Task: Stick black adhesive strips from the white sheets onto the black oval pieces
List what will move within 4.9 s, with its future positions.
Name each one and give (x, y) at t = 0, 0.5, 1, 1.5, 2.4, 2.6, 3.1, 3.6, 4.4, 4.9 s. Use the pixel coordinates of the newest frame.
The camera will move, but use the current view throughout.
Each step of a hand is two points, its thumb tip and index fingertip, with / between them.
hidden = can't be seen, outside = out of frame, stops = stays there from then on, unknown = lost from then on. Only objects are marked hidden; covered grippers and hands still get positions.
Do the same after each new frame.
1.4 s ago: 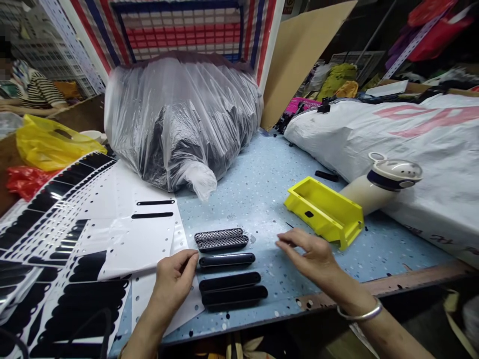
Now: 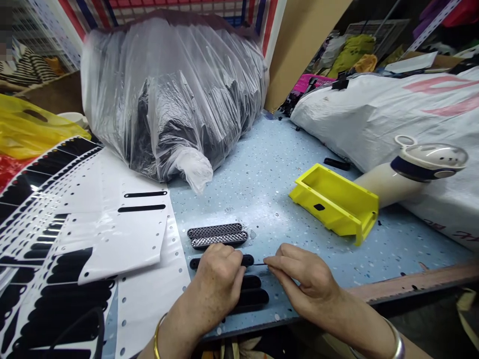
thin black pick tool: (260, 264) (258, 260) (255, 260) (276, 245) (304, 224) stops
left hand: (240, 263)/(245, 270) (239, 264)/(248, 269) (238, 265)/(248, 272) (239, 265)/(247, 268) (239, 265)/(247, 267) (239, 264)/(246, 268) (240, 264)/(245, 268) (199, 258)/(208, 256) (202, 256)/(207, 260) (202, 256)/(206, 260)
right hand: (277, 262)/(271, 281) (274, 259)/(263, 273) (273, 261)/(267, 277) (250, 257)/(259, 260) (317, 226)/(306, 220) (299, 246)/(292, 252) (251, 259)/(254, 267) (247, 259)/(252, 264) (244, 254)/(254, 264) (246, 253)/(256, 264)

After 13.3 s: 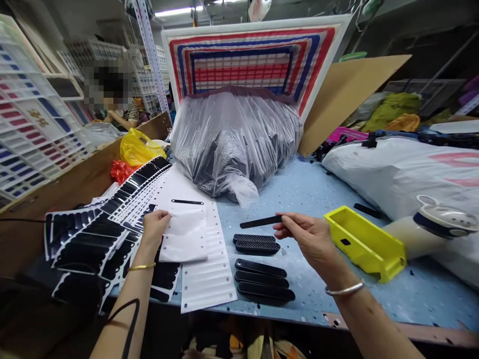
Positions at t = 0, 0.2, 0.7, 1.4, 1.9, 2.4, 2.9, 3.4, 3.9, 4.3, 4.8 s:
white backing sheet: (184, 232) (184, 233) (197, 241) (209, 251) (202, 243) (209, 248) (203, 256) (201, 271) (207, 250) (195, 258) (195, 258)
plain black adhesive strip: (261, 221) (268, 226) (257, 231) (197, 252) (192, 246) (196, 251) (190, 262) (188, 267) (193, 247) (184, 254) (184, 254)
black adhesive strip with end holes: (187, 201) (189, 205) (190, 208) (177, 229) (176, 220) (182, 224) (185, 226) (183, 229) (226, 201) (251, 228) (241, 267)
left hand: (172, 217)/(171, 217) (172, 216)/(173, 217) (179, 223)/(174, 222) (179, 237)/(178, 235) (181, 245)/(179, 234) (188, 251)/(185, 238) (179, 237)/(179, 247) (179, 238)/(181, 238) (178, 220)/(182, 219) (175, 207)/(175, 211) (224, 247)/(222, 258)
right hand: (281, 214)/(277, 218) (287, 234)/(280, 231) (277, 242)/(267, 237) (182, 273)/(181, 265) (173, 275)/(177, 272) (178, 275)/(182, 268) (196, 257)/(194, 258) (177, 238)/(180, 237) (229, 198)/(230, 206) (262, 237)/(257, 231) unknown

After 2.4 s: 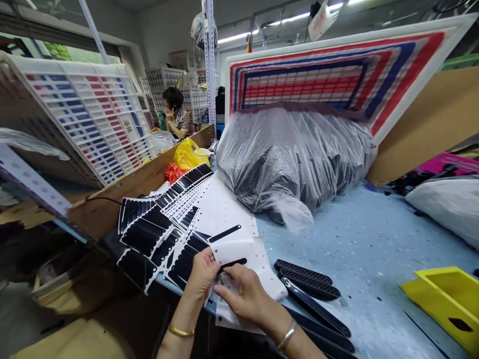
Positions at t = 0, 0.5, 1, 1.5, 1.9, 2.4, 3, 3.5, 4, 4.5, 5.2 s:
black oval piece with lattice face: (309, 285) (309, 285) (309, 285) (309, 285) (309, 285) (309, 285) (309, 285) (309, 285) (309, 285) (314, 292) (313, 295)
white backing sheet: (249, 266) (242, 273) (241, 289) (246, 268) (232, 272) stops
plain black adhesive strip: (232, 264) (225, 275) (226, 280) (230, 260) (220, 264) stops
black adhesive strip with end holes: (225, 233) (226, 236) (224, 239) (273, 220) (308, 260) (294, 303) (317, 298) (321, 310) (324, 287) (310, 290) (312, 294)
left hand: (230, 264)/(227, 248) (222, 246)/(220, 256) (224, 248)/(225, 248) (222, 229)/(224, 228) (220, 215)/(219, 219) (275, 272)/(269, 284) (300, 275)/(295, 281) (291, 288)/(289, 301) (285, 286)/(281, 296) (282, 284)/(287, 281) (284, 286)/(291, 288)
right hand: (218, 285)/(221, 279) (235, 272)/(232, 273) (221, 247)/(222, 247) (283, 219)/(280, 227) (328, 277)/(317, 266) unknown

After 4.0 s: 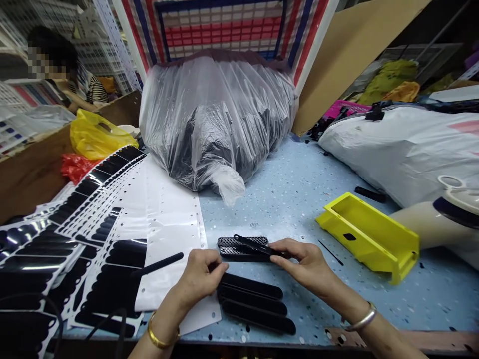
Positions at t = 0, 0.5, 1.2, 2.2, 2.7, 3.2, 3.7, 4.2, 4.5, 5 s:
black oval piece with lattice face: (245, 254) (248, 259) (247, 262) stops
black adhesive strip with end holes: (258, 246) (247, 255) (248, 259) stops
left hand: (224, 261)/(221, 273) (223, 259)/(227, 254) (223, 262)/(231, 260) (223, 261)/(230, 260) (223, 262)/(230, 261) (221, 255)/(229, 261) (223, 252)/(226, 263) (228, 251)/(228, 260) stops
right hand: (273, 254)/(268, 251) (269, 258)/(261, 256) (268, 262)/(261, 262) (268, 261)/(261, 262) (267, 261)/(262, 265) (267, 263)/(265, 269) (266, 266)/(265, 273) (266, 269)/(262, 274) (266, 269)/(258, 265) (267, 270)/(259, 262)

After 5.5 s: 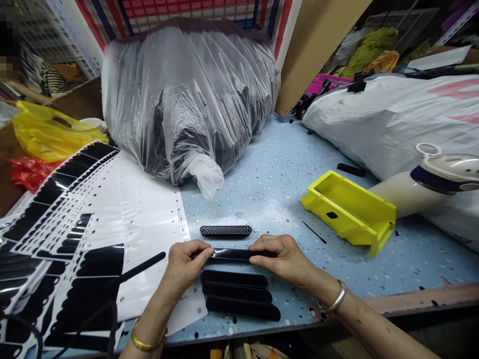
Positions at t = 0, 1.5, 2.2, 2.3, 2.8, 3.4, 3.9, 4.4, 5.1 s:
thin black pick tool: (314, 232) (314, 232) (314, 232) (314, 232) (312, 233) (295, 239) (274, 263) (265, 267) (263, 263)
left hand: (213, 248)/(213, 255) (218, 259)/(219, 249) (219, 260)/(220, 249) (225, 258)/(226, 249) (240, 258)/(243, 256) (248, 264)/(248, 267) (250, 268)/(251, 273) (251, 269)/(253, 269) (251, 268)/(253, 268)
right hand: (249, 258)/(245, 254) (231, 255)/(241, 253) (264, 234)/(266, 250) (260, 241)/(262, 253) (307, 231)/(299, 231) (302, 242)/(303, 253) (289, 271)/(273, 267) (270, 263)/(263, 274) (268, 262)/(262, 275)

